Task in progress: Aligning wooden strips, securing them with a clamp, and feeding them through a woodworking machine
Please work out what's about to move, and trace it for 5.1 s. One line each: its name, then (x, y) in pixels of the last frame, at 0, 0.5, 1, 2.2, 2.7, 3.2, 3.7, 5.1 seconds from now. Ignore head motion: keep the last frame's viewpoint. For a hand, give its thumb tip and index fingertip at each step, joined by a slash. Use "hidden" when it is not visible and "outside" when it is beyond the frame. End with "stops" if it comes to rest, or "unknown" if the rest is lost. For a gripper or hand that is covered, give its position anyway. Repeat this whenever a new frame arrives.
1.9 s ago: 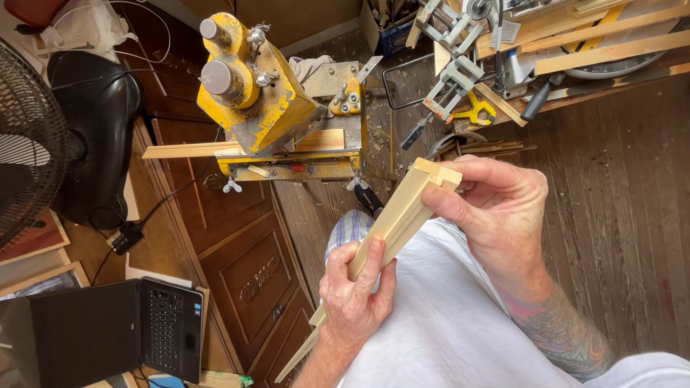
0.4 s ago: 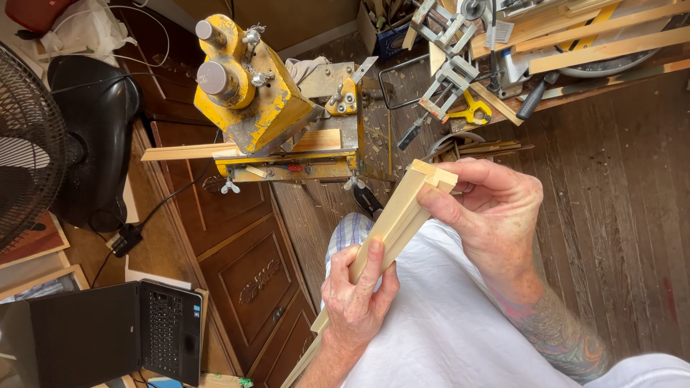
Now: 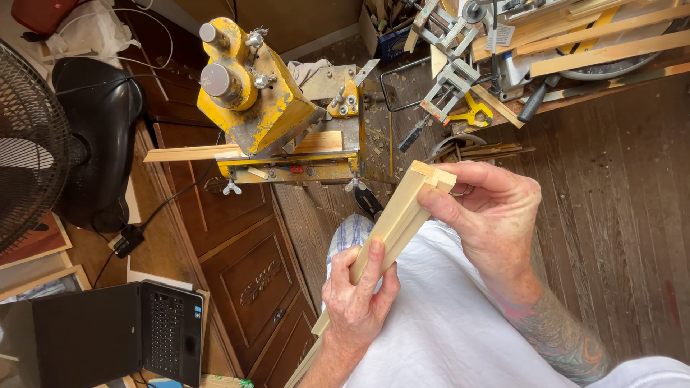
long thin wooden strip: (384, 255) (383, 257) (381, 257) (364, 260) (364, 256) (335, 276) (322, 279) (322, 273)
short wooden frame moulding: (377, 232) (376, 232) (375, 232) (364, 240) (362, 233) (349, 226) (340, 226) (345, 212)
yellow spring clamp: (472, 112) (472, 112) (472, 112) (467, 118) (456, 161) (489, 106) (459, 100) (453, 92)
left hand: (388, 261)/(377, 243) (388, 263)/(376, 244) (386, 262)/(374, 244) (376, 261)/(366, 235) (377, 248)/(368, 223) (363, 240)/(353, 217) (351, 239)/(344, 219) (355, 227)/(346, 206)
right hand: (422, 193)/(433, 174) (421, 191)/(434, 166) (409, 195)/(431, 169) (470, 129)/(470, 126) (474, 157)/(460, 120) (526, 96)/(535, 40) (472, 107)/(508, 30) outside/(490, 18)

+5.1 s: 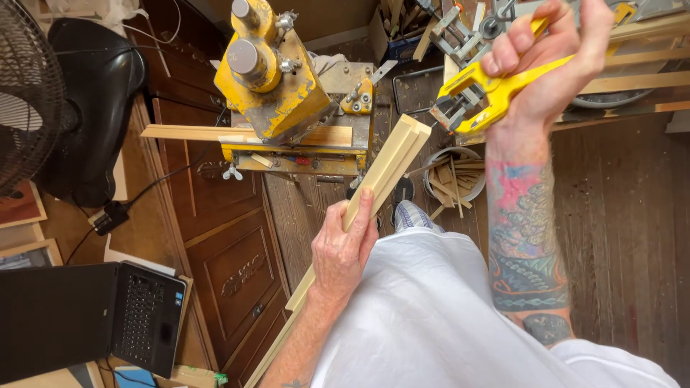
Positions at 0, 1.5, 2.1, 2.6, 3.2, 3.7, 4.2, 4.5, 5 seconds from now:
long thin wooden strip: (334, 259) (336, 247) (404, 203) (391, 225) (390, 220) (392, 225) (386, 225) (393, 208) outside
short wooden frame moulding: (362, 199) (369, 190) (405, 172) (413, 204) (400, 190) (409, 203) (412, 200) (413, 172) outside
yellow spring clamp: (501, 84) (470, 95) (508, 79) (542, 139) (523, 115) (537, 130) (549, 127) (577, 54) hidden
left hand: (369, 216)/(366, 193) (377, 211)/(384, 185) (412, 208)/(407, 177) (403, 230)/(397, 220) (388, 225)/(391, 214) (390, 235)/(388, 222) (389, 234)/(388, 223) (391, 216)/(388, 200) outside
right hand: (593, 2)/(542, 19) (473, 143)/(464, 117) (419, 178)/(425, 156) (428, 215)/(455, 181) (441, 166)/(491, 137) (457, 182)/(523, 174) (458, 178)/(539, 156) (440, 178)/(479, 126) unknown

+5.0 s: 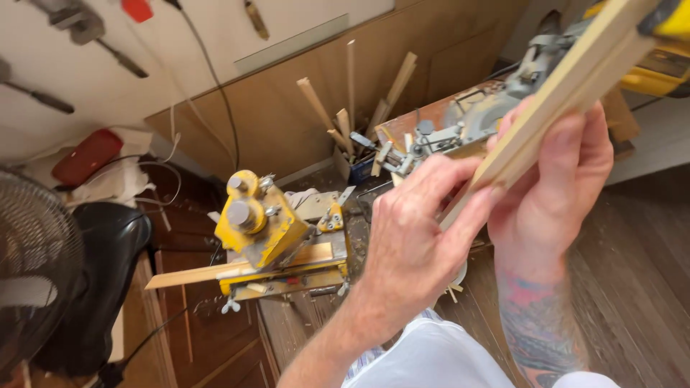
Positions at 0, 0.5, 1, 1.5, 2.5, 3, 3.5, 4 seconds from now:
long thin wooden strip: (480, 189) (563, 146) (498, 159) (454, 274) (412, 230) (407, 232) (390, 306) (389, 317)
short wooden frame moulding: (517, 129) (611, 76) (496, 60) (457, 252) (403, 226) (397, 230) (386, 285) (384, 296)
yellow spring clamp: (668, 22) (591, 107) (540, 164) (503, 204) (436, 187) (426, 193) (417, 195) (401, 205)
left hand: (494, 192)/(487, 176) (607, 121)/(598, 100) (514, 83)/(507, 66) (448, 281)/(426, 254) (382, 249)/(374, 221) (377, 262)/(349, 233) (368, 261)/(355, 232) (356, 278)/(356, 247)
right hand: (573, 124)/(548, 126) outside outside (478, 253)/(484, 240) (434, 252)/(449, 210) (432, 254)/(445, 216) (421, 261)/(433, 221) (417, 266)/(425, 232)

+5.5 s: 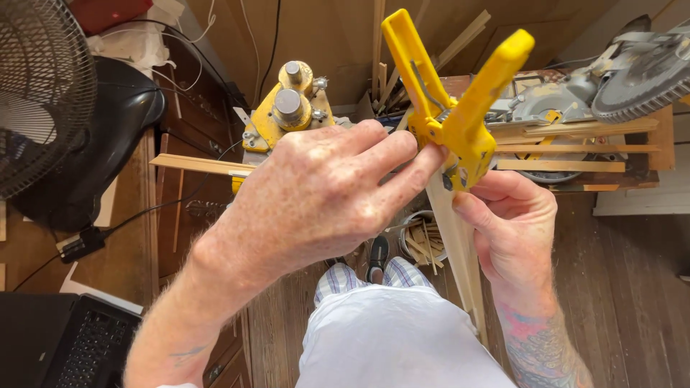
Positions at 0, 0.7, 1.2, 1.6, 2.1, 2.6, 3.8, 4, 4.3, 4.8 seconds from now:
long thin wooden strip: (466, 264) (454, 259) (454, 268) (458, 263) (428, 233) (423, 236) (423, 243) (426, 245) (406, 244) (388, 240)
short wooden frame moulding: (451, 232) (433, 233) (430, 245) (433, 250) (269, 204) (260, 226) (252, 245) (261, 245) (269, 246) (251, 239)
yellow spring clamp: (453, 119) (417, 121) (407, 146) (396, 162) (60, 117) (66, 168) (53, 198) (43, 197) outside outside
left hand: (408, 159)/(427, 152) (399, 181)/(369, 157) (410, 214)/(407, 165) (403, 213)/(398, 158) (82, 132)/(84, 109) (34, 206)/(27, 159) (11, 243)/outside (27, 229)/(26, 182) (47, 229)/(31, 191) (58, 226)/(44, 186)
right hand: (456, 201)/(469, 172) (437, 199)/(444, 171) (430, 214)/(434, 190) (429, 224)/(431, 183) (429, 276)/(428, 233) (432, 267)/(435, 242) (445, 271)/(447, 249) (442, 270)/(442, 251) (430, 269)/(425, 253) (415, 265)/(412, 247)

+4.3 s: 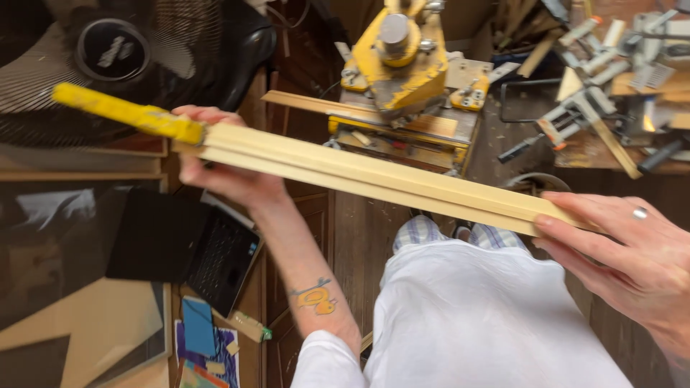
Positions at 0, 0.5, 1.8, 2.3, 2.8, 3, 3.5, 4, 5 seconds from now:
long thin wooden strip: (517, 203) (495, 196) (432, 187) (408, 196) (397, 218) (387, 215) (392, 194) (406, 181) (412, 177)
short wooden frame moulding: (361, 183) (345, 175) (283, 177) (277, 190) (280, 211) (266, 212) (250, 197) (253, 178) (258, 170)
yellow spring clamp: (135, 115) (136, 113) (136, 134) (130, 148) (164, 181) (153, 186) (122, 172) (131, 143) (140, 129)
dark marking pen: hidden hidden hidden hidden (401, 131) (400, 150) (434, 200) (436, 202) (459, 216)
left hand: (188, 145)/(177, 112) (195, 143)/(186, 109) (404, 201)/(403, 174) (395, 208)/(389, 185) (370, 223)/(366, 207) (354, 220)/(352, 206) (353, 202)/(351, 187) (368, 190)/(365, 173) (370, 186)/(367, 168)
right hand: (543, 237)/(541, 217) (523, 230)/(523, 208) (439, 214)/(441, 178) (421, 214)/(408, 198) (405, 151)/(406, 147) (400, 157)/(413, 156) (439, 205)/(427, 189) (441, 205)/(430, 192) (454, 222)/(444, 207)

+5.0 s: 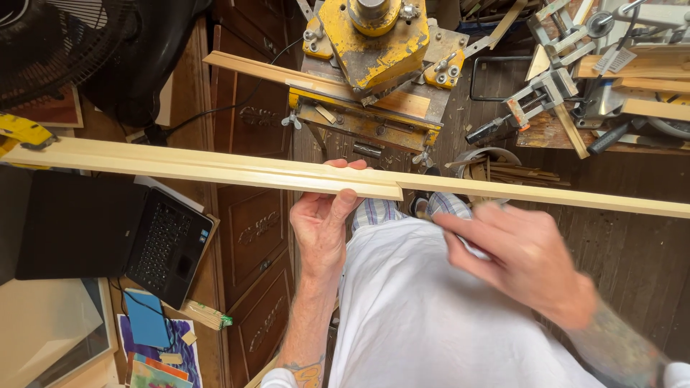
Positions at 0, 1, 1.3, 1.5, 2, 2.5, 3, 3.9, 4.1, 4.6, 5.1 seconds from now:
long thin wooden strip: (399, 180) (395, 210) (436, 212) (468, 211) (501, 218) (499, 201) (495, 180) (512, 174) (481, 171) (430, 196) (415, 120)
short wooden frame moulding: (210, 174) (292, 180) (365, 166) (438, 178) (486, 182) (460, 158) (453, 122) (597, 48) (584, 34) (572, 49) (572, 49)
yellow spring clamp: (16, 134) (143, 126) (265, 66) (448, 85) (516, 132) (528, 140) (544, 133) stops
left hand: (351, 192)/(346, 167) (390, 216)/(381, 196) (439, 225)/(439, 205) (481, 241)/(488, 223) (516, 249)/(521, 232) (518, 227)/(519, 217) (514, 208)/(509, 190) (530, 198)/(535, 190) (510, 196)/(518, 187) (404, 186)/(410, 180) (309, 115)/(311, 106)
right hand: (447, 234)/(437, 218) (305, 147)/(289, 128) (236, 3)/outside outside/(315, 25) unknown

